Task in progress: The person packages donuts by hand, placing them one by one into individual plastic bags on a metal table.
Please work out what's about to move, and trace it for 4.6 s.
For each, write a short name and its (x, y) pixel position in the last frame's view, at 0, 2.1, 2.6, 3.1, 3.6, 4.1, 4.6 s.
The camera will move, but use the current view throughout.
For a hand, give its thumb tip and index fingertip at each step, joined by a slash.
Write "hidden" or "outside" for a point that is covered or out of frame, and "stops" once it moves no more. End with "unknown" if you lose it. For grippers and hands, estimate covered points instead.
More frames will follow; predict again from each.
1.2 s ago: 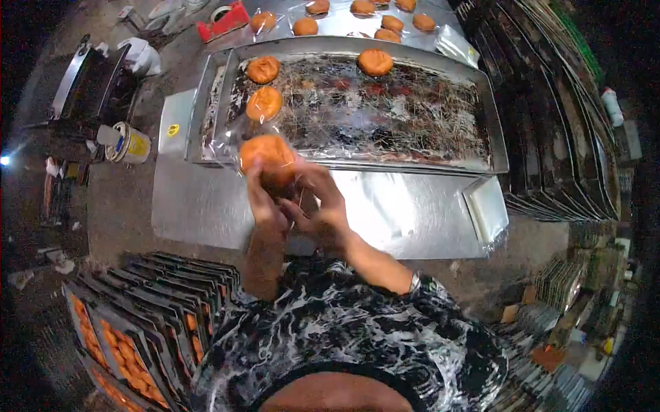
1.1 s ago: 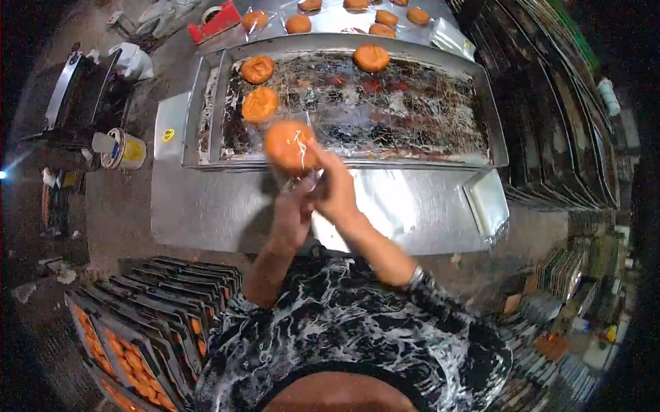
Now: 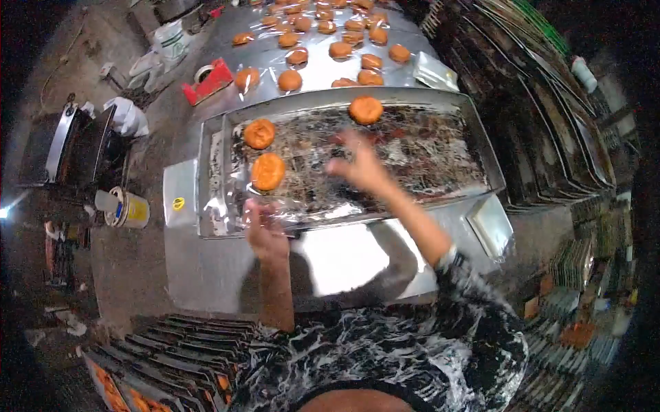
golden donut: (268, 171) (268, 171) (216, 193) (265, 206) (303, 180) (336, 182) hidden
clear plastic bag: hidden (237, 207) (173, 229) (262, 191) (286, 174) (344, 180) hidden
left hand: (271, 211)/(262, 200) (249, 224)/(252, 210) (157, 239)/(162, 224) (247, 208)/(265, 184) (289, 190)/(291, 172) (351, 251)/(349, 238) (365, 246)/(366, 248)
right hand: (336, 174)/(337, 148) (272, 208)/(251, 208) (204, 212)/(192, 198) (273, 218)/(269, 204) (305, 211)/(306, 198) (347, 165)/(348, 155) (361, 263)/(360, 256)

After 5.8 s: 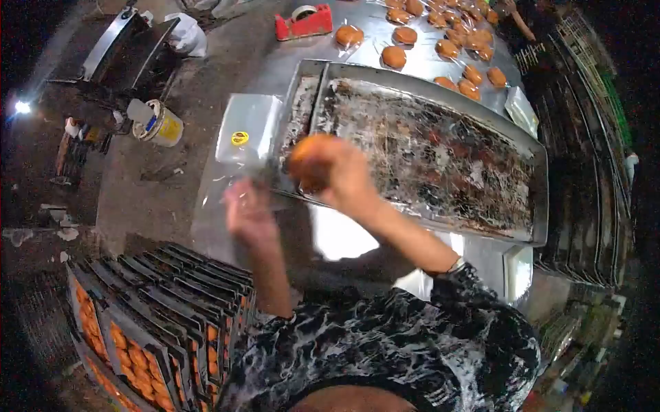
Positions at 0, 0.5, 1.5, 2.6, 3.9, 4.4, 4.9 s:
golden donut: (313, 162) (344, 186) hidden hidden hidden hidden hidden
metal tray full of donuts: hidden hidden outside (190, 400) (273, 326) stops
golden donut: hidden hidden hidden outside (228, 309) stops
golden donut: hidden hidden hidden outside (255, 400) stops
golden donut: hidden hidden hidden (173, 402) (254, 374) stops
golden donut: hidden hidden outside outside (289, 411) stops
golden donut: hidden hidden outside (186, 399) (292, 391) stops
clear plastic bag: (242, 191) (357, 199) hidden hidden hidden hidden hidden
left hand: (230, 195)/(239, 184) (388, 233)/(398, 226) outside (187, 407)/(182, 395) (304, 343)/(306, 327) (304, 372)/(307, 367) (293, 388)/(294, 380)
right hand: (315, 179)/(307, 160) (394, 221)/(401, 198) outside (238, 381)/(226, 372) (336, 348)/(359, 347) (323, 364)/(338, 362) (301, 385)/(304, 384)

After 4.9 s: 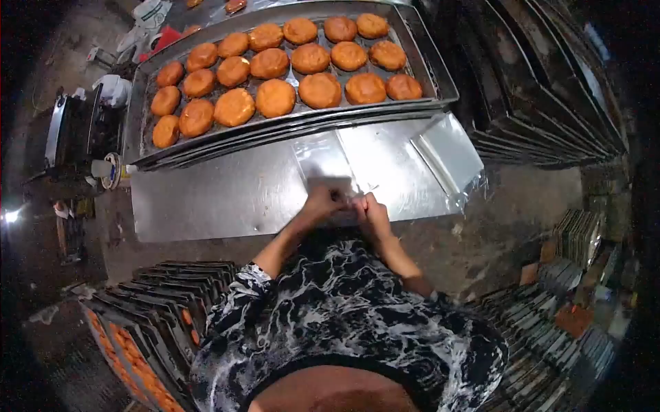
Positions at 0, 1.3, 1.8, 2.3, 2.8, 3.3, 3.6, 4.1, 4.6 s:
golden donut: (234, 107) (234, 107) (234, 107) (234, 107) (234, 107) (234, 107) (317, 94) (320, 148) (275, 132)
clear plastic bag: (345, 187) (351, 161) (346, 191) (359, 155) (356, 183) (344, 106) (237, 151) (304, 111) (265, 115)
left hand: (348, 202)/(345, 195) (340, 191)/(343, 179) (304, 179)/(307, 177) (341, 161)/(346, 163) (361, 182)/(359, 180) (333, 161)/(327, 146) (253, 148)/(248, 137) (295, 133)/(307, 111) (285, 149)/(303, 137)
right hand: (355, 200)/(359, 202) (376, 164)/(368, 161) (368, 204)/(363, 204) (345, 194)/(347, 182) (370, 194)/(374, 198) (385, 124)/(351, 106) (316, 91)/(326, 67) (321, 147)/(353, 105) (288, 151)/(300, 123)

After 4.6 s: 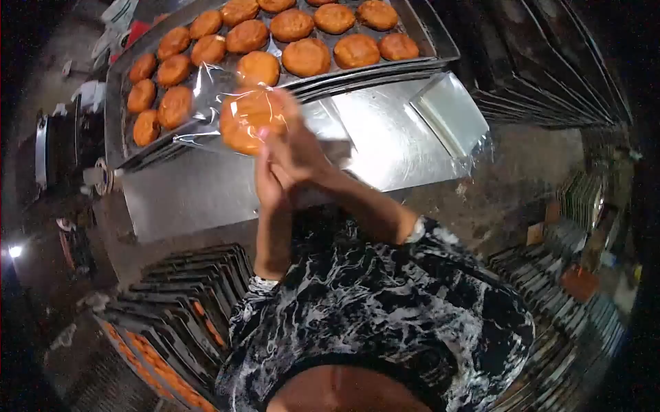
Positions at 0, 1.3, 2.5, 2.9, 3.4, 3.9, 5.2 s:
golden donut: (258, 69) (258, 69) (258, 69) (224, 138) (298, 86) hidden hidden
clear plastic bag: hidden (354, 137) (207, 140) (184, 132) (307, 90) hidden hidden
clear plastic bag: hidden hidden hidden hidden hidden (341, 149) (266, 74)
left hand: (260, 147)/(280, 127) (360, 183)/(348, 146) (218, 141)/(220, 126) (194, 144)/(188, 123) (319, 147)/(324, 139) (333, 148)/(335, 149) (306, 149)/(297, 134)
right hand: (263, 150)/(272, 116) (361, 149)/(360, 139) (275, 119)/(282, 103) (274, 151)/(238, 132) (319, 74)/(320, 61) (354, 153)/(369, 138) (326, 84)/(296, 65)

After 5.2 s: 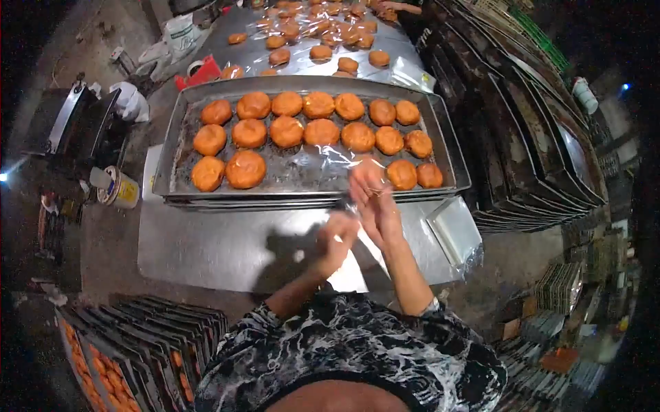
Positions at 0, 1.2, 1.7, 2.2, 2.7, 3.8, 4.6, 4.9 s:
golden donut: (322, 133) (317, 184) hidden hidden hidden hidden hidden hidden
golden donut: (366, 172) (366, 172) (366, 172) (366, 172) (372, 167) (341, 53) hidden hidden
clear plastic bag: (351, 170) (319, 186) hidden hidden hidden hidden hidden hidden
clear plastic bag: hidden hidden (354, 239) (370, 237) (275, 196) (350, 56) hidden hidden
clear plastic bag: hidden hidden hidden hidden hidden hidden (384, 229) (286, 197)
left hand: (355, 228)/(353, 215) (341, 224)/(343, 216) (351, 240)/(353, 236) (377, 248)/(381, 242) (271, 202)/(273, 192) (361, 268)/(362, 258) (382, 259)/(382, 248) (271, 198)/(273, 188)
right hand: (387, 188)/(368, 170) (341, 176)/(346, 160) (358, 270)/(356, 268) (374, 263)/(370, 251) (351, 185)/(363, 173) (354, 165)/(357, 145) (390, 232)/(381, 229) (326, 198)/(332, 176)

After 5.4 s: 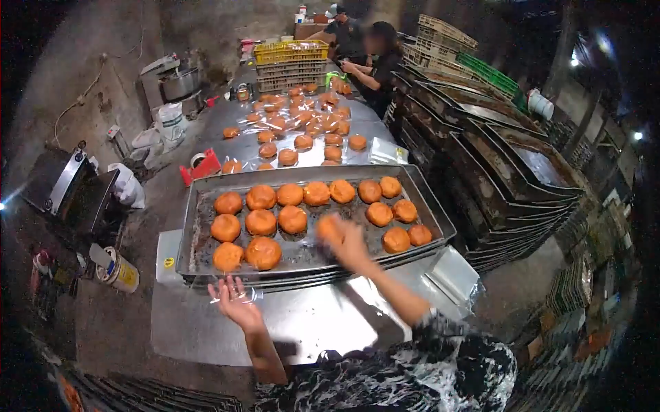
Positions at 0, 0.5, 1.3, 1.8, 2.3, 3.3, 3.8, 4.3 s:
golden donut: (331, 229) (315, 264) hidden hidden hidden hidden hidden hidden
golden donut: (396, 240) (396, 240) (396, 240) (396, 240) (396, 240) (334, 253) (364, 264) (358, 271)
clear plastic bag: (235, 288) (302, 260) hidden hidden hidden hidden hidden hidden
clear plastic bag: hidden hidden (356, 300) (362, 300) (366, 289) (288, 254) (336, 253) (343, 269)
left hand: (227, 284)/(214, 280) (320, 272)/(328, 260) (362, 314)/(361, 314) (373, 317)/(374, 316) (371, 305)/(370, 299) (287, 257)/(273, 244) (353, 262)/(359, 246) (349, 277)/(357, 269)
right hand: (328, 239)/(332, 222) (330, 283)/(352, 253) (367, 342)/(365, 337) (378, 312)/(381, 314) (378, 282)/(366, 284) (341, 269)/(341, 243) (361, 277)/(379, 242) (356, 282)/(385, 249)

